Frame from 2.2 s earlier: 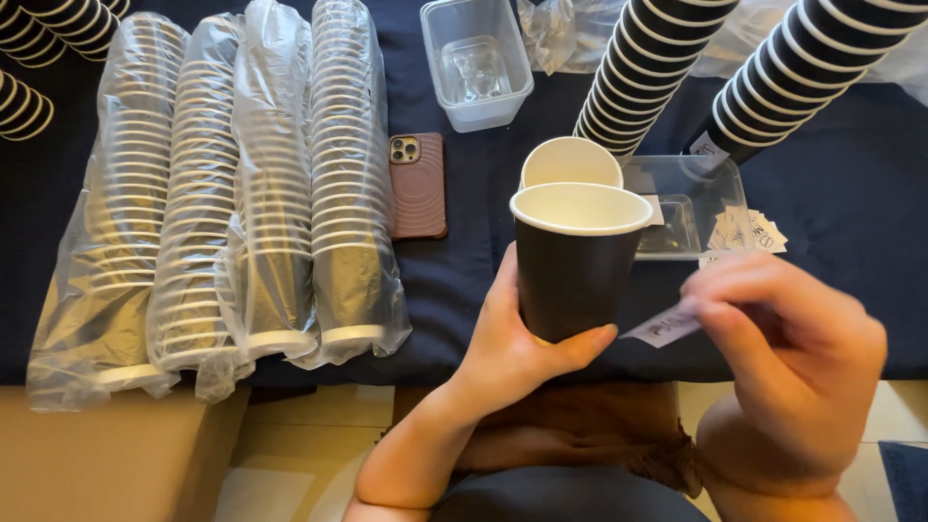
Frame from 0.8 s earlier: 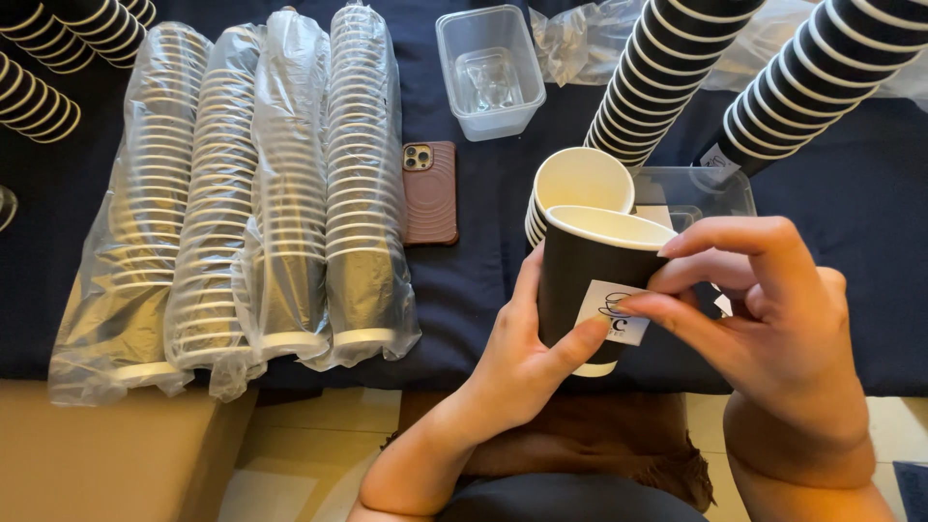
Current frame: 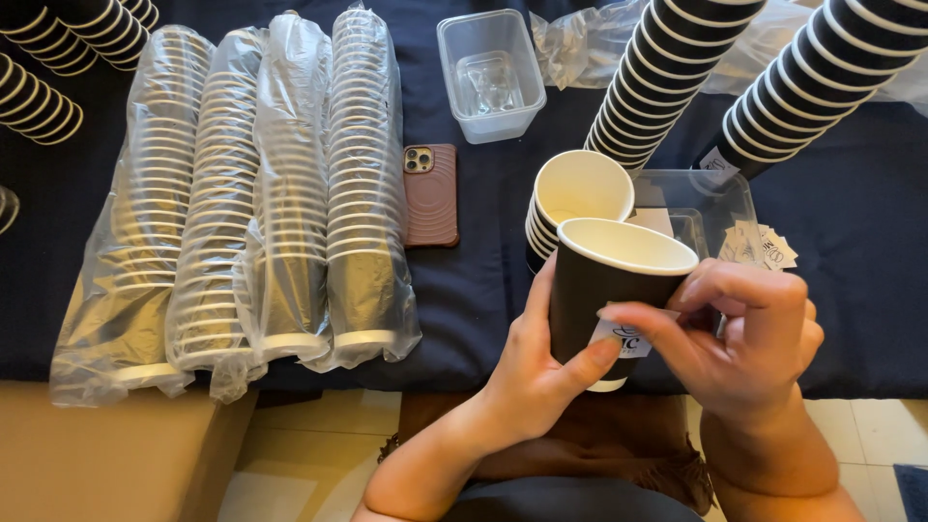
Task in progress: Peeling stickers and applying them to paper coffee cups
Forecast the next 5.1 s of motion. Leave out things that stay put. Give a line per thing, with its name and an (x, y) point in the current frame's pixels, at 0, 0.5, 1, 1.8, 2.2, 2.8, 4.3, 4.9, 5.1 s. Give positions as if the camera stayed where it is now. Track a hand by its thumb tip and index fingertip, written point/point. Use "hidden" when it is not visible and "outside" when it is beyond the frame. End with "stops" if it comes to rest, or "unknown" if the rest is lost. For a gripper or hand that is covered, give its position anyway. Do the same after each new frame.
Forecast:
black paper cup: (612, 297) (602, 290) (554, 189) (591, 186) (573, 174) (529, 107) (543, 110) stops
white MC logo sticker: (626, 331) (612, 309) hidden hidden hidden hidden hidden hidden hidden
short stack of black paper cups: (576, 200) (576, 200) (576, 200) (576, 200) (586, 205) (541, 144) (538, 151) stops
white MC logo sticker: hidden hidden hidden hidden hidden (768, 250) (590, 302) (590, 309) (590, 310)
left hand: (609, 340)/(575, 243) (595, 317)/(580, 248) (589, 279)/(506, 181) (631, 221)/(549, 90) (598, 240)/(553, 169) (557, 174)/(512, 111) (617, 318)/(617, 290) (619, 332)/(616, 303) (619, 333)/(616, 303)
right hand: (611, 318)/(694, 308) (622, 310)/(692, 274) (763, 300)/(776, 279) (794, 269)/(822, 261) (848, 244)/(856, 250) (779, 258)/(776, 252) (630, 323)/(628, 321) (628, 333)/(625, 331) (629, 332)/(627, 333)

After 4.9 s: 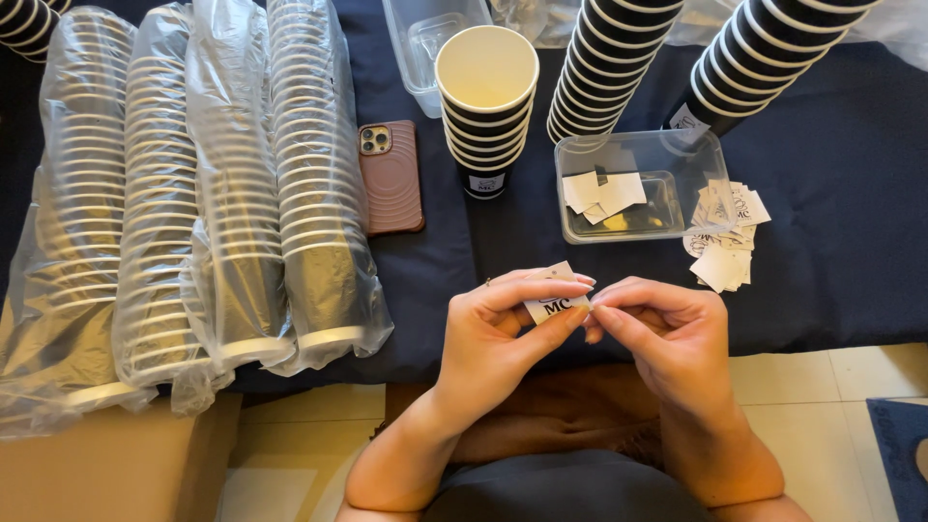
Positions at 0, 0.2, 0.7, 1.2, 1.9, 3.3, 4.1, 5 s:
white MC logo sticker: (557, 293) (557, 294) (557, 297) (561, 293) (614, 258) (583, 309) (556, 282) (559, 288)
left hand: (587, 316)/(582, 285) (587, 317)/(582, 286) (587, 320)/(583, 289) (598, 322)/(593, 287) (548, 275)/(553, 275) (591, 316)/(573, 312) (583, 315)/(565, 270) (584, 324)/(570, 273)
right hand: (598, 314)/(596, 312) (599, 313)/(597, 314) (600, 315)/(597, 319) (599, 316)/(601, 321) (645, 268)/(648, 273) (603, 296)/(606, 291) (600, 307)/(594, 301) (596, 315)/(596, 313)

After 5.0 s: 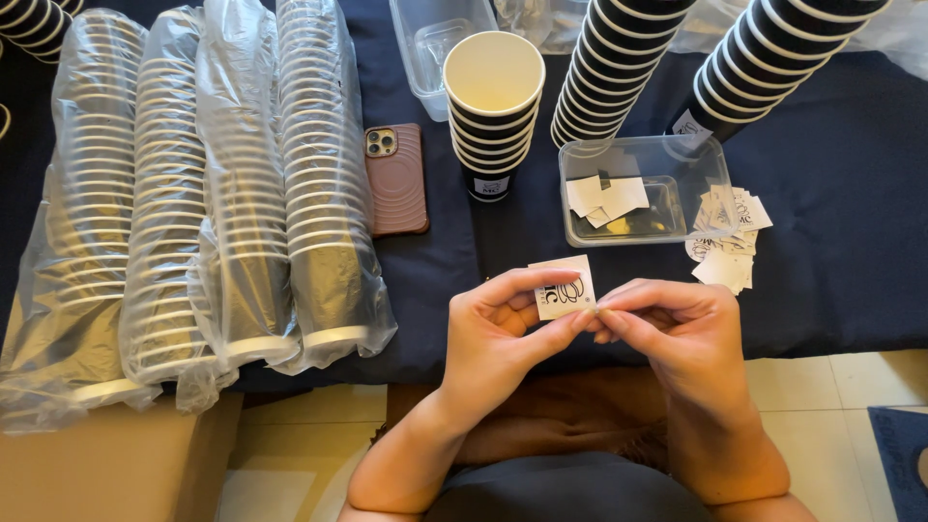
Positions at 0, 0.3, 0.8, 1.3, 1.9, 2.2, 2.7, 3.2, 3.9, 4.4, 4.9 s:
white MC logo sticker: (563, 289) (565, 290) (565, 290) (569, 290) (570, 289) (576, 279) (603, 282) (565, 262) (671, 267) (714, 234) (768, 192)
sticker backing paper: hidden hidden hidden hidden hidden hidden hidden (629, 172) (639, 192) hidden hidden
left hand: (588, 324)/(574, 274) (588, 327)/(578, 276) (588, 324)/(578, 274) (592, 325)/(583, 277) (593, 327)/(585, 278) (591, 306)/(583, 276) (600, 309)/(599, 295) (541, 279)/(520, 252) (605, 284)/(587, 207) unknown
right hand: (599, 316)/(599, 314) (599, 321)/(601, 321) (599, 320)/(599, 323) (602, 319)/(599, 324) (602, 319)/(599, 324) (608, 306)/(606, 302) (599, 307)/(598, 308) (656, 197)/(652, 190) (709, 224)/(705, 229) unknown

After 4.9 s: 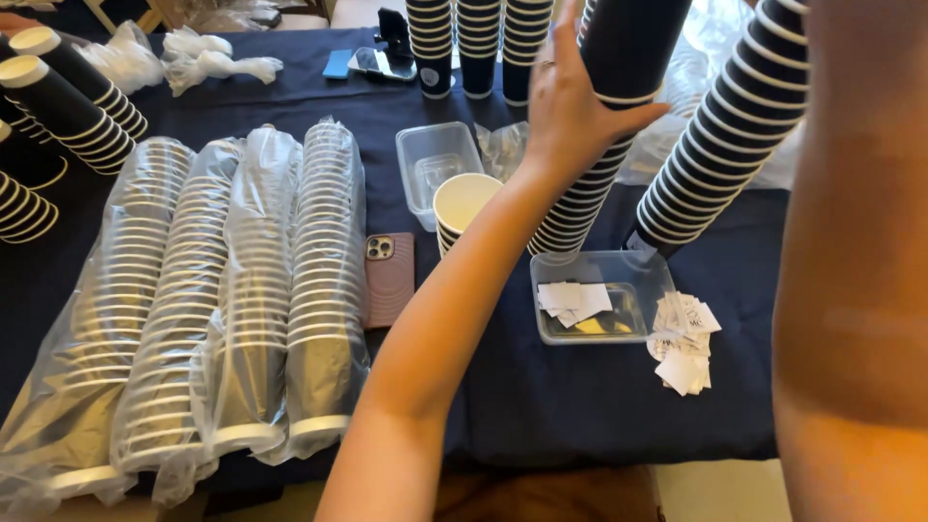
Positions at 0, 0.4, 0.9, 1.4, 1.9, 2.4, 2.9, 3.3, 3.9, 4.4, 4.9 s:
white MC logo sticker: (675, 311) (703, 283) (610, 309) (583, 351) (540, 374) (538, 374) (520, 365) (516, 364) (467, 295) (471, 177) hidden
black paper cup: hidden (552, 318) (511, 336) (509, 334) (514, 345) (513, 347) (497, 348) (495, 344) (421, 251) (417, 161) (460, 188)
left hand: (661, 112)/(575, 5) (568, 387)/(534, 291) (512, 367)/(495, 310) (503, 362)/(475, 305) (554, 399)/(525, 343) (560, 408)/(531, 349) (534, 375)/(506, 339) (523, 377)/(502, 333) (451, 323)/(398, 258) (467, 198)/(375, 144) (493, 208)/(416, 133)

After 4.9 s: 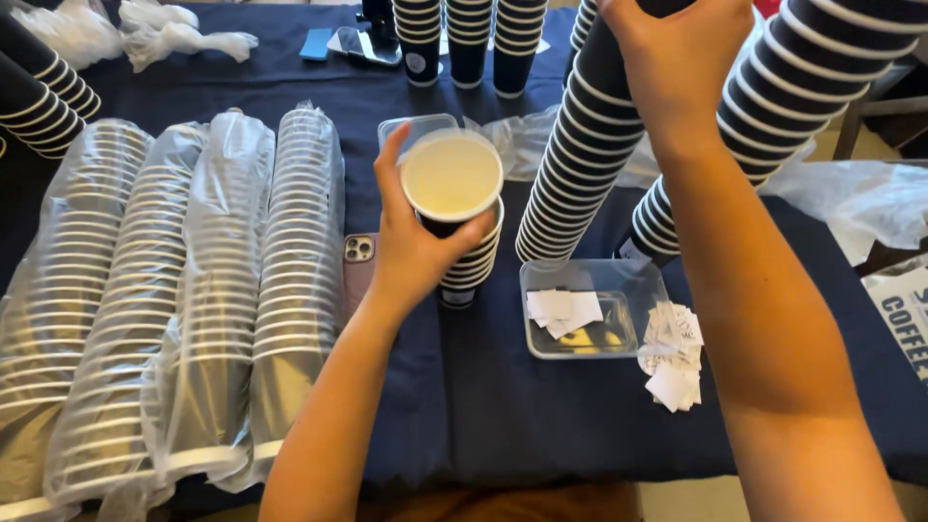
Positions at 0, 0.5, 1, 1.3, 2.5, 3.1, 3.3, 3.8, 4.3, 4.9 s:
black paper cup: (452, 188) (460, 222) stops
black paper cup: (626, 43) (702, 75) (460, 362) (480, 367) stops
white MC logo sticker: hidden hidden hidden hidden (744, 361) (559, 432) (550, 438) (540, 446) stops
left hand: (490, 215)/(405, 128) (569, 261)/(519, 155) (500, 413)/(436, 327) (506, 403)/(451, 326) (482, 434)/(478, 423) (555, 464)/(544, 430) (556, 472)/(533, 439) (558, 491)/(526, 445) (560, 496)/(532, 446) (560, 501)/(535, 450)
right hand: (713, 122)/(850, 23) (678, 260)/(902, 155) (603, 296)/(610, 284) (687, 344)/(706, 329) (720, 368)/(724, 356) (590, 461)/(592, 448) (587, 465)/(582, 459) (580, 476)/(579, 476) (582, 481)/(581, 481) (582, 486)/(583, 483)

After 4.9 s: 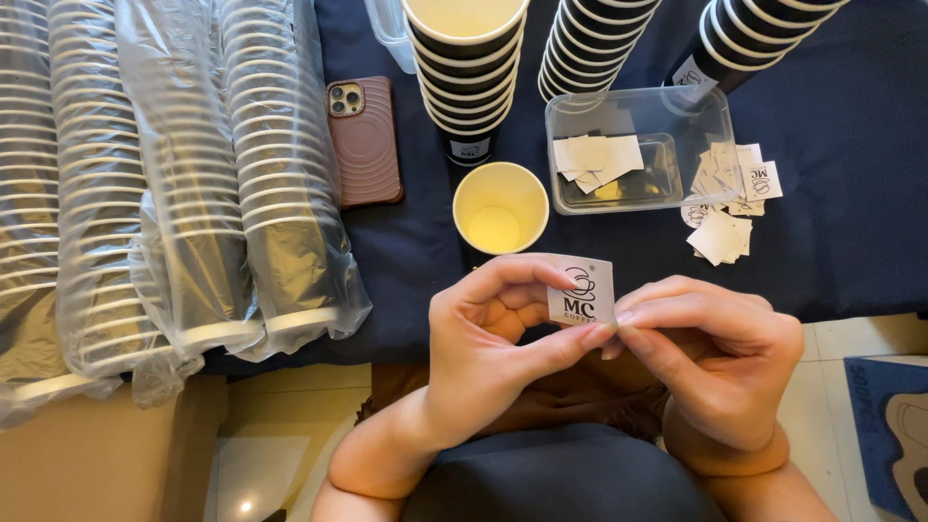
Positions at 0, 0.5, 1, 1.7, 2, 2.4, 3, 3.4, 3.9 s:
white MC logo sticker: (580, 291) (582, 292) (584, 293) (586, 290) (586, 287) (611, 287) (577, 280) (558, 285) (669, 263)
sticker backing paper: hidden hidden hidden hidden hidden hidden (614, 268) (589, 159) (589, 159)
left hand: (598, 343)/(568, 292) (597, 343)/(571, 292) (598, 345)/(574, 293) (599, 342)/(579, 285) (596, 337)/(580, 283) (604, 336)/(599, 298) (537, 288)/(545, 291) (546, 327)/(508, 298) (559, 303)/(468, 248)
right hand: (623, 327)/(623, 325) (624, 330)/(625, 326) (628, 332)/(631, 330) (627, 330)/(631, 331) (624, 325)/(627, 326) (622, 325)/(624, 325) (646, 259)/(645, 264) (645, 206)/(638, 214) (683, 266)/(698, 270)

